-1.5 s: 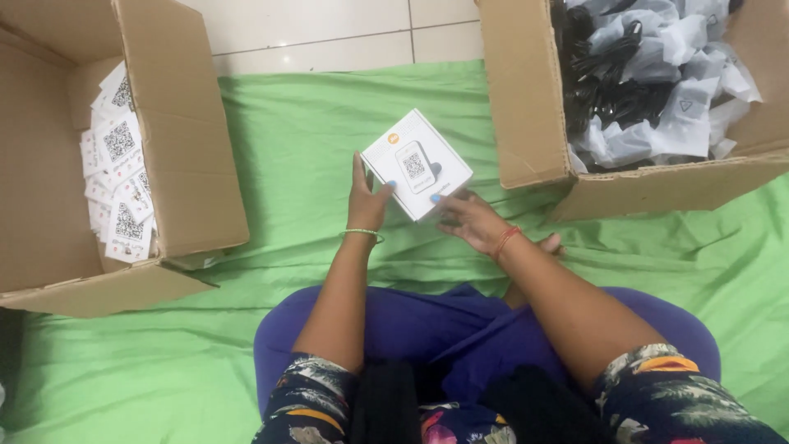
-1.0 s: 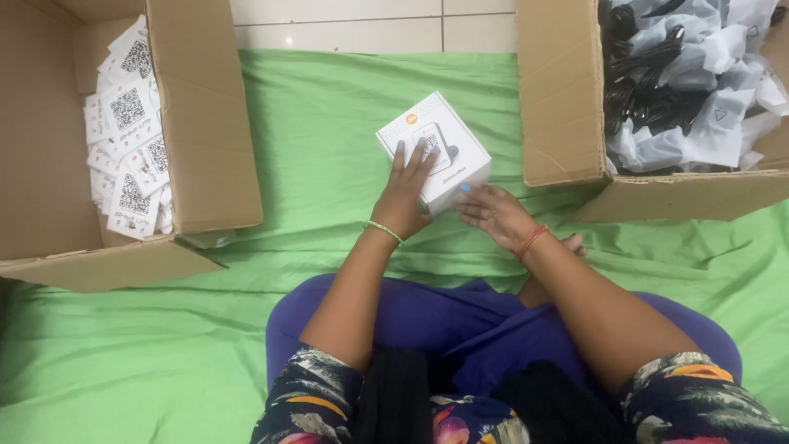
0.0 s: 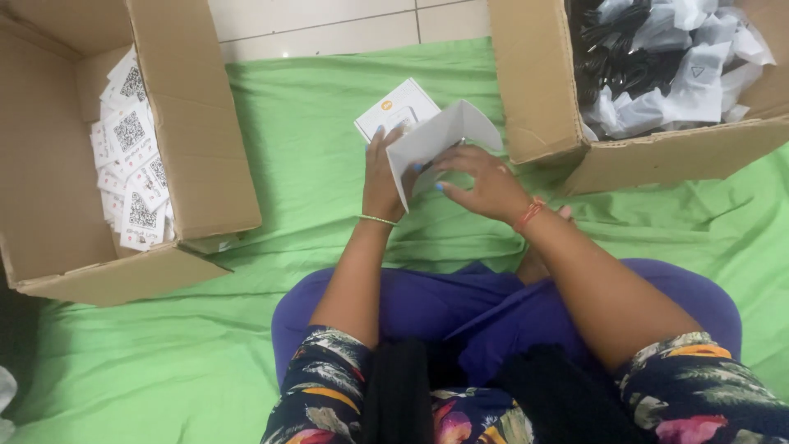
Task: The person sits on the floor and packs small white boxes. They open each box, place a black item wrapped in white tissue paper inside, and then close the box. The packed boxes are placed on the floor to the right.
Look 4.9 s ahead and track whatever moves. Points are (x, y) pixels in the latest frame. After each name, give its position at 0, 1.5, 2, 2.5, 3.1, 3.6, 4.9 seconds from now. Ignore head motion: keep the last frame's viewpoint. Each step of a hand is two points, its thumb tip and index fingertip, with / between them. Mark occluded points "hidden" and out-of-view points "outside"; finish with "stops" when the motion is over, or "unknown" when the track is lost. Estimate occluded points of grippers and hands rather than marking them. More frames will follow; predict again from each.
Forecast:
small white product box: (419, 138) (430, 141) (422, 139) (422, 137) (417, 135) (420, 129) (445, 161)
left hand: (418, 168)/(407, 136) (406, 142)/(400, 131) (412, 169)/(403, 128) (409, 166)/(399, 135) (416, 161)/(397, 132) (411, 158)/(395, 129) (394, 185)/(416, 143)
right hand: (445, 187)/(436, 167) (440, 208)/(427, 185) (442, 185)/(429, 161) (406, 164)/(400, 146) (433, 123)/(399, 116) (423, 123)/(403, 124) (511, 131)/(510, 108)

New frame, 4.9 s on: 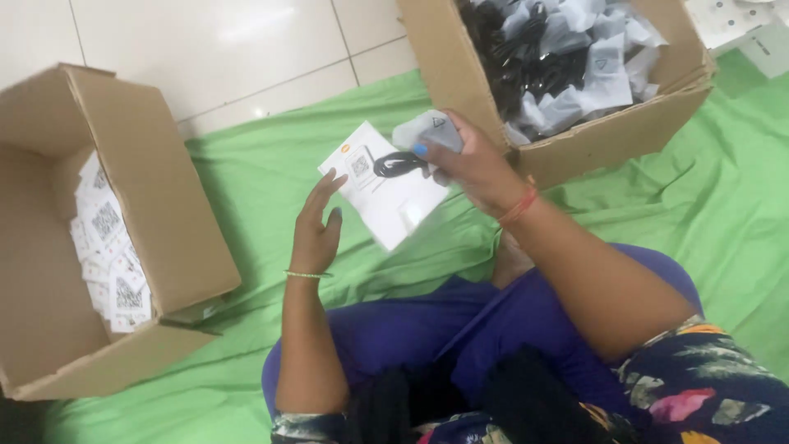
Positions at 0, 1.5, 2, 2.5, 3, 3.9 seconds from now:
small white product box: (382, 187) (362, 182) stops
left hand: (341, 219)/(351, 177) (366, 223)/(322, 204) (333, 209)/(319, 195) (330, 209)/(320, 190) (334, 215)/(312, 178) (337, 211)/(327, 185)
right hand: (416, 154)/(415, 133) (397, 223)/(392, 159) (387, 163)/(396, 166) (391, 172)/(393, 164) (396, 182)/(381, 148) (401, 189)/(382, 163)

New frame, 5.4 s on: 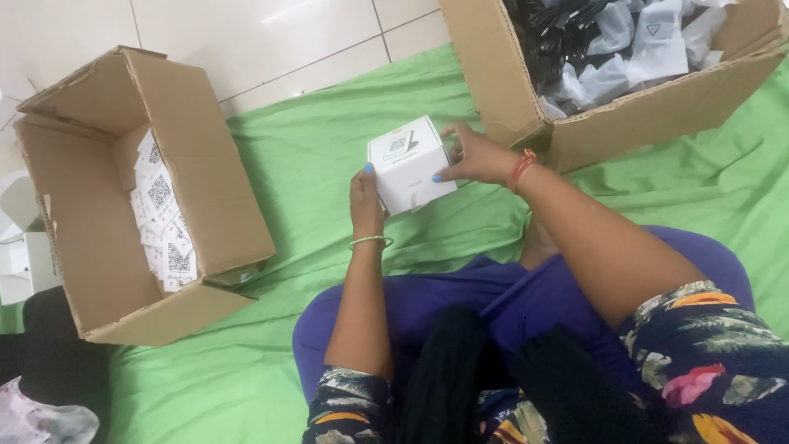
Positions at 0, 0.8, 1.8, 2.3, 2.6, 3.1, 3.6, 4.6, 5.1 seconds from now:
small white product box: (411, 165) (415, 147) (430, 151) (440, 165) (438, 162) (437, 153) (453, 111) outside outside
left hand: (367, 168)/(367, 166) (400, 180)/(387, 170) (399, 175)/(390, 168) (425, 192)/(401, 171) (420, 185)/(399, 163) (421, 182)/(390, 155) (414, 183)/(389, 149) outside (729, 85)/(776, 14)
right hand: (436, 177)/(447, 135) (443, 179)/(456, 150) (449, 131)/(453, 124) (465, 131)/(446, 150) (463, 128)/(446, 147) (462, 125)/(444, 139) (457, 107)/(461, 92) outside/(751, 111) outside

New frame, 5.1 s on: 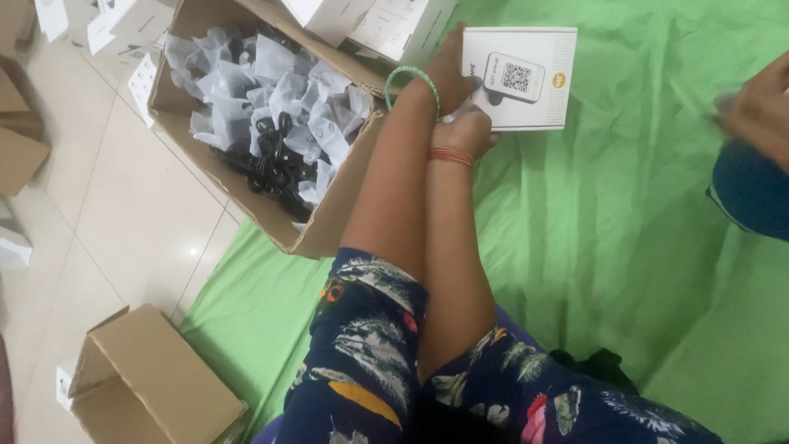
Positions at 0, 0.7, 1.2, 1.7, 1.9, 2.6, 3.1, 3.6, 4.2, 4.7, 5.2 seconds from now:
small white product box: (518, 78) outside hidden hidden hidden hidden hidden hidden hidden hidden hidden
small white product box: hidden hidden hidden hidden hidden outside outside outside (296, 312) (354, 244) (364, 239)
left hand: (477, 79)/(461, 16) (408, 39)/(383, 3) (380, 81)/(385, 55) (323, 40)/(306, 15) (340, 89)/(327, 50) outside outside outside (323, 312)/(265, 326) (396, 257)/(363, 244) (395, 265)/(363, 241)
right hand: (609, 80)/(571, 125) (421, 35)/(390, 27) (374, 55)/(392, 42) (354, 72)/(373, 42) (346, 88)/(362, 53) (305, 351)/(273, 339) outside outside (356, 283)/(359, 254) (397, 240)/(399, 234) (419, 196)/(418, 196)

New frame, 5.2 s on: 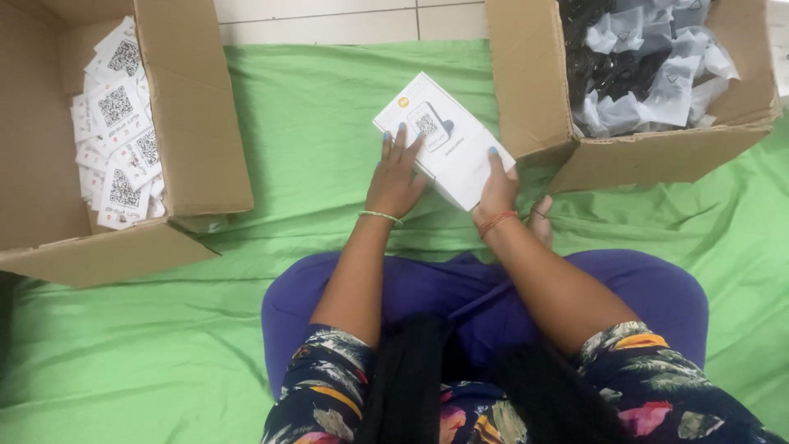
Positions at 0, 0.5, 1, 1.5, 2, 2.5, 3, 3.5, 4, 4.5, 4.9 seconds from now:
small white product box: (438, 136) (441, 129) (448, 134) (452, 138) (464, 135) (456, 127) (455, 133) (453, 139) (453, 136) (459, 142) (472, 141)
black charger in white wrap: hidden hidden hidden hidden hidden hidden hidden hidden hidden (534, 162) (541, 103)
left hand: (422, 178)/(421, 135) (427, 172)/(419, 130) (419, 153)/(415, 124) (419, 153)/(416, 124) (430, 165)/(425, 126) (435, 162)/(425, 124) (439, 170)/(429, 130) (443, 173)/(428, 135) (435, 169)/(426, 131) (443, 188)/(436, 133) (434, 175)/(442, 145)
right hand: (495, 148)/(485, 147) (518, 128)/(484, 130) (445, 187)/(445, 176) (462, 168)/(456, 151) (455, 175)/(455, 162) (431, 149)/(420, 126) (453, 130)/(423, 122) (450, 128)/(425, 123) (458, 180)/(452, 160) (547, 172)/(521, 146) (551, 102)/(546, 87)

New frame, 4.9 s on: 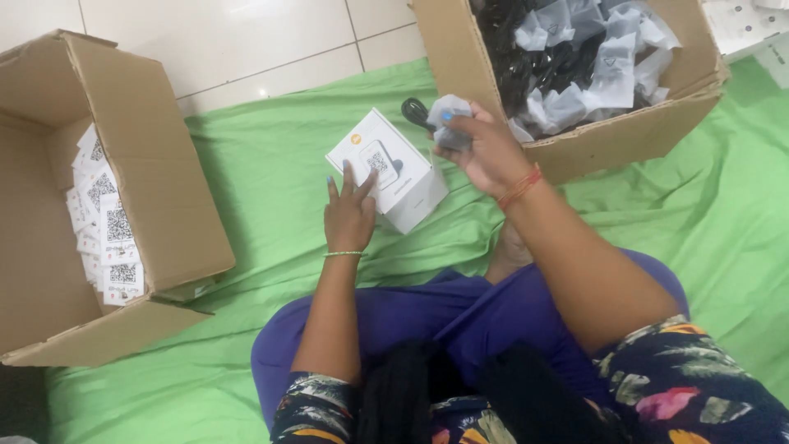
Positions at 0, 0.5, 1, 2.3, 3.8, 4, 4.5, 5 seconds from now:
small white product box: (386, 169) (398, 165) (398, 165) (365, 160) stops
black charger in white wrap: (444, 121) (487, 70) hidden hidden hidden hidden hidden hidden
left hand: (372, 202)/(375, 172) (471, 93)/(460, 60) (388, 169)/(373, 136) (334, 182)/(341, 173) (331, 172)/(334, 168) (336, 174)/(333, 167) (327, 174)/(308, 152) (353, 177)/(324, 156)
right hand: (451, 119)/(445, 106) (496, 68)/(485, 61) (439, 105)/(444, 74) (416, 131)/(415, 159) (411, 157)/(414, 151) (414, 160)/(413, 151) (399, 167)/(396, 146) (404, 162)/(410, 115)

